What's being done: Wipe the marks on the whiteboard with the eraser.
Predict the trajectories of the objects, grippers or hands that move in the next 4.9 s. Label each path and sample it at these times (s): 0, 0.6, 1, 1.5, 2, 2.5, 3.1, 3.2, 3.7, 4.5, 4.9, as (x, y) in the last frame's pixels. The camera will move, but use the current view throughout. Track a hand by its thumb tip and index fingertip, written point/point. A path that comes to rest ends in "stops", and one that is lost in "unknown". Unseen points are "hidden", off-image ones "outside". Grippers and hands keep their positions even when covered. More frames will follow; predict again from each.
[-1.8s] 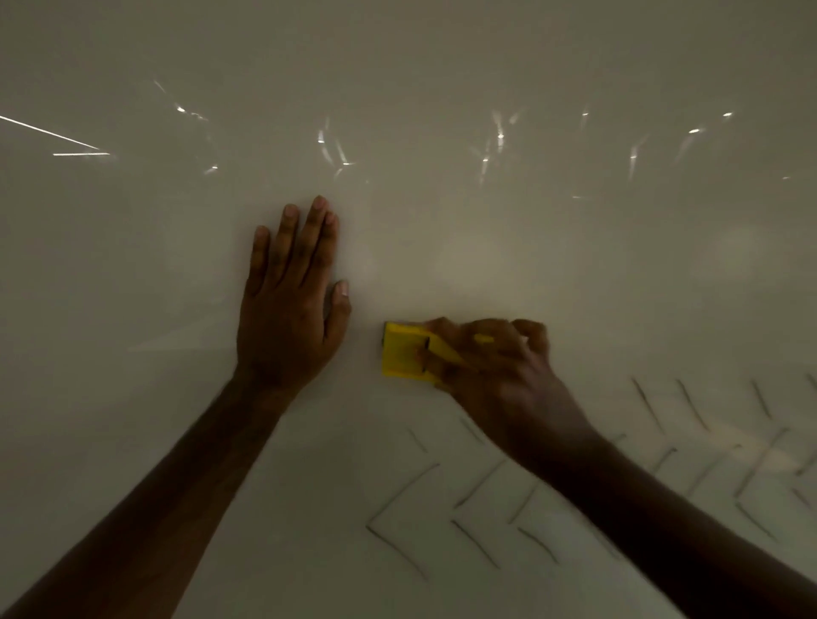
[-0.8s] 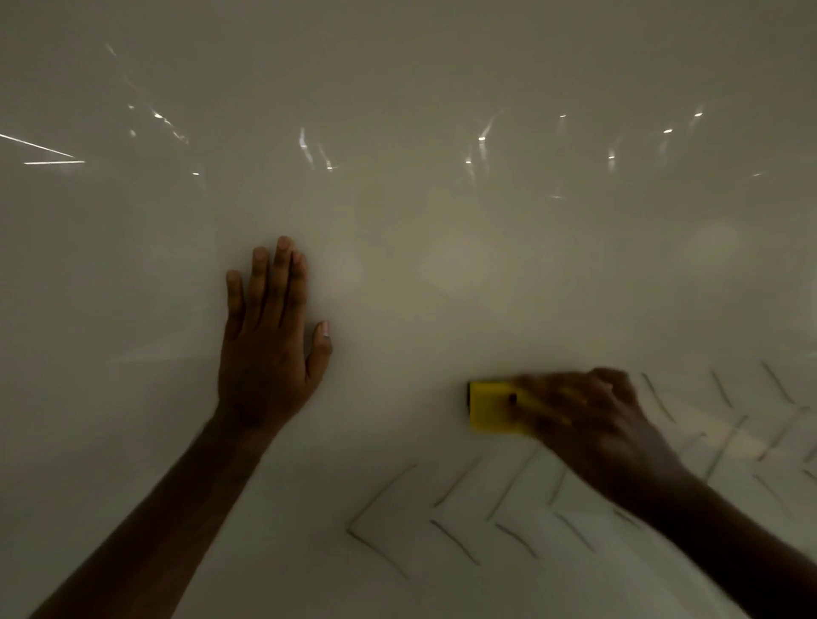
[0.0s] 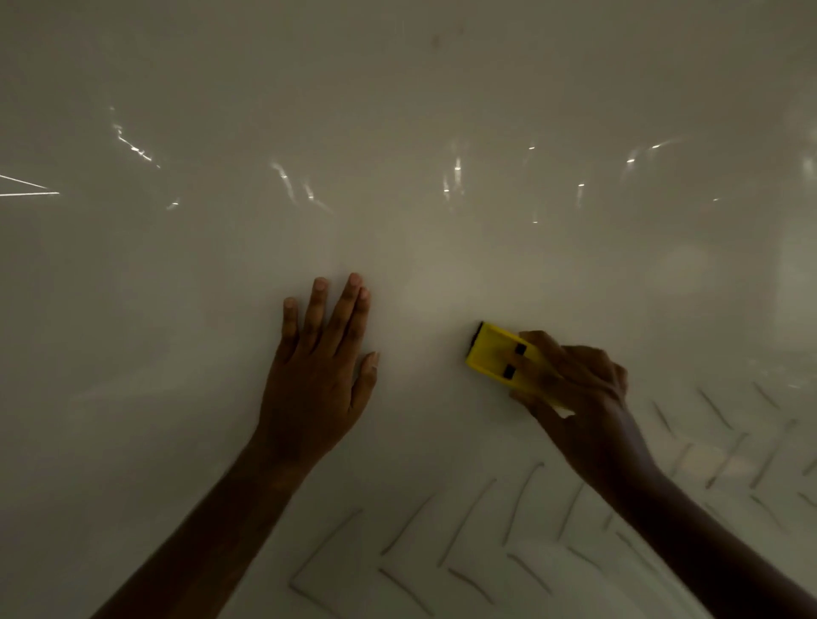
yellow whiteboard eraser: (525, 368) (592, 349) (621, 460) (643, 450) (685, 383) (755, 360) (773, 358) (767, 358) outside outside outside
left hand: (369, 344)/(354, 284) (406, 330)/(388, 271) (444, 336)/(427, 277) (499, 348)/(486, 285) (530, 341)/(512, 279) (545, 331)/(534, 270) (595, 329)/(587, 265) (599, 329)/(591, 265) (610, 330)/(606, 267) (619, 334)/(614, 273) (623, 335)/(617, 275)
right hand: (519, 396)/(509, 366) (591, 373)/(579, 342) (639, 472)/(610, 448) (661, 470)/(631, 447) (690, 416)/(676, 394) (759, 382)/(770, 331) (766, 383)/(792, 336) (756, 385)/(777, 340) outside outside outside

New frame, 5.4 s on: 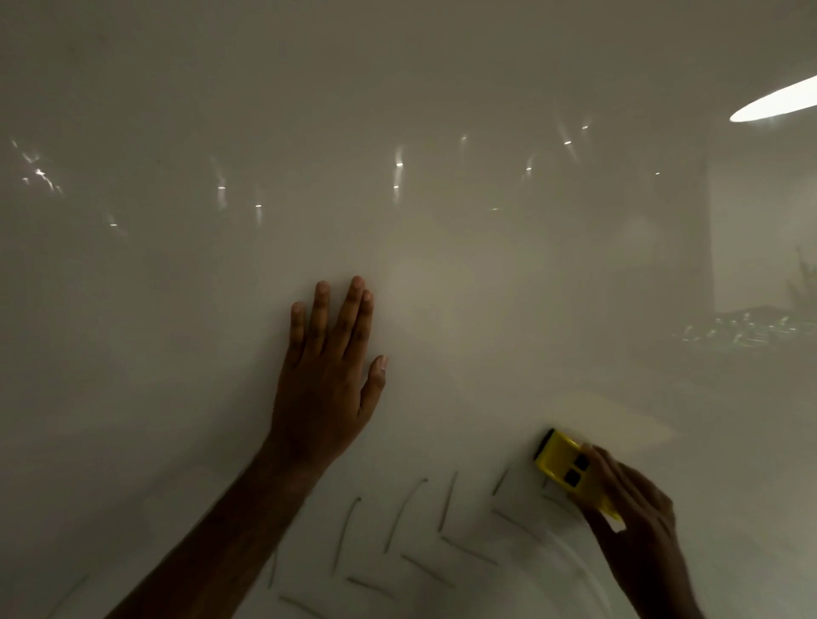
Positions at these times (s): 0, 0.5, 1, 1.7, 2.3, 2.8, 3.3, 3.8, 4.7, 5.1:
yellow whiteboard eraser: (582, 477) (524, 505) (502, 472) (436, 523) (403, 527) (354, 486) (354, 469) (335, 538) (174, 534) (218, 558)
left hand: (377, 351)/(357, 290) (377, 354)/(358, 292) (379, 359)/(361, 295) (345, 389)/(328, 325) (235, 434)/(206, 372) (174, 450)/(140, 387) (155, 459)/(125, 396) (74, 472)/(28, 408) (35, 493)/outside outside
right hand: (585, 489)/(596, 448) (529, 523)/(524, 476) (508, 500)/(501, 452) (449, 543)/(419, 510) (413, 548)/(383, 517) (361, 513)/(335, 476) (357, 491)/(342, 445) (341, 549)/(311, 510) (177, 549)/(156, 505) (219, 577)/(206, 529)

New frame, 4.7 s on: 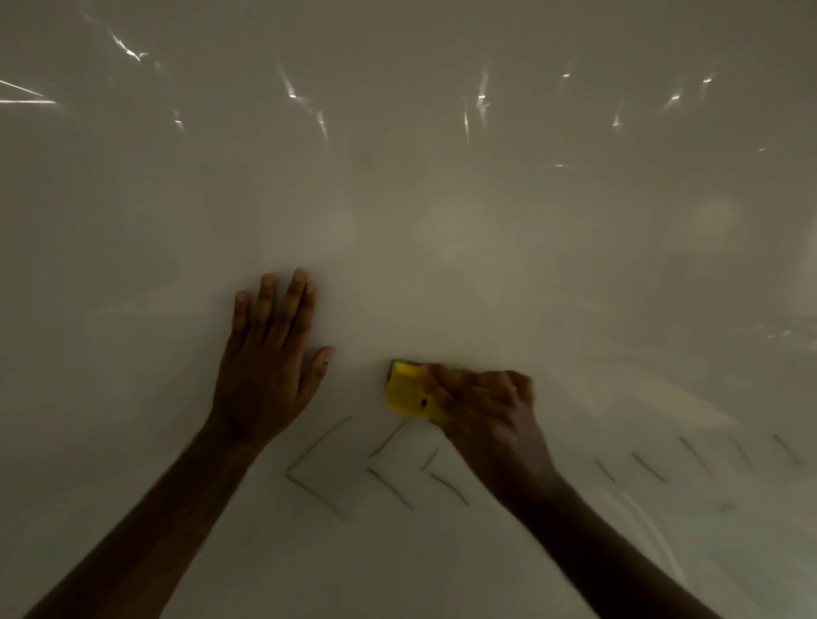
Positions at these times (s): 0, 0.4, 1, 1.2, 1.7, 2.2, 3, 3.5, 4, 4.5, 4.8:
yellow whiteboard eraser: (442, 396) (474, 422) (405, 456) (349, 430) (364, 457) (403, 517) (421, 478) (467, 503) (509, 492) (553, 419) (576, 501)
left hand: (324, 340)/(298, 281) (293, 346)/(267, 285) (281, 354)/(262, 295) (277, 353)/(262, 296) (279, 355)/(264, 297) (279, 356)/(263, 298) (314, 376)/(293, 317) (328, 376)/(308, 316) (395, 347)/(381, 286) (421, 353)/(404, 293) (431, 351)/(411, 292)
right hand: (439, 408)/(429, 369) (472, 437)/(462, 398) (405, 473)/(379, 441) (347, 445)/(324, 411) (362, 464)/(334, 438) (404, 523)/(382, 513) (426, 488)/(397, 468) (477, 513)/(450, 496) (515, 506)/(490, 488) (556, 443)/(543, 413) (581, 517)/(558, 500)

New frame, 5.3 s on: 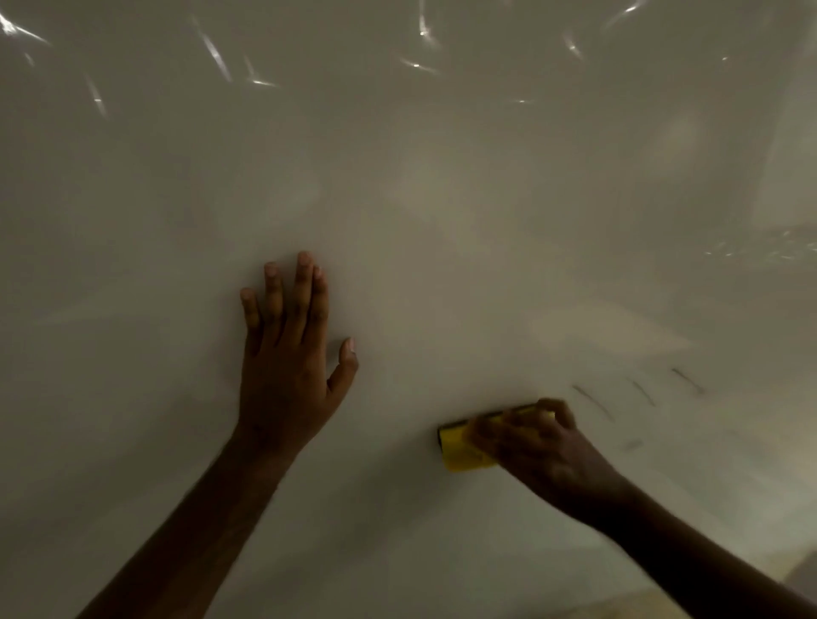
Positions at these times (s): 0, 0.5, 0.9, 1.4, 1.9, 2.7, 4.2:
yellow whiteboard eraser: (492, 437) (574, 380) (542, 413) (540, 405) (624, 401) (615, 412) (488, 144)
left hand: (344, 332)/(309, 266) (369, 331)/(327, 263) (377, 329)/(336, 263) (391, 328)/(340, 267) (419, 338)/(380, 273) (461, 336)/(431, 270) (234, 324)/(164, 260)
right hand: (505, 451)/(481, 430) (566, 398)/(589, 353) (536, 428)/(557, 386) (518, 418)/(563, 382) (595, 413)/(648, 384) (592, 428)/(641, 391) (452, 166)/(522, 97)

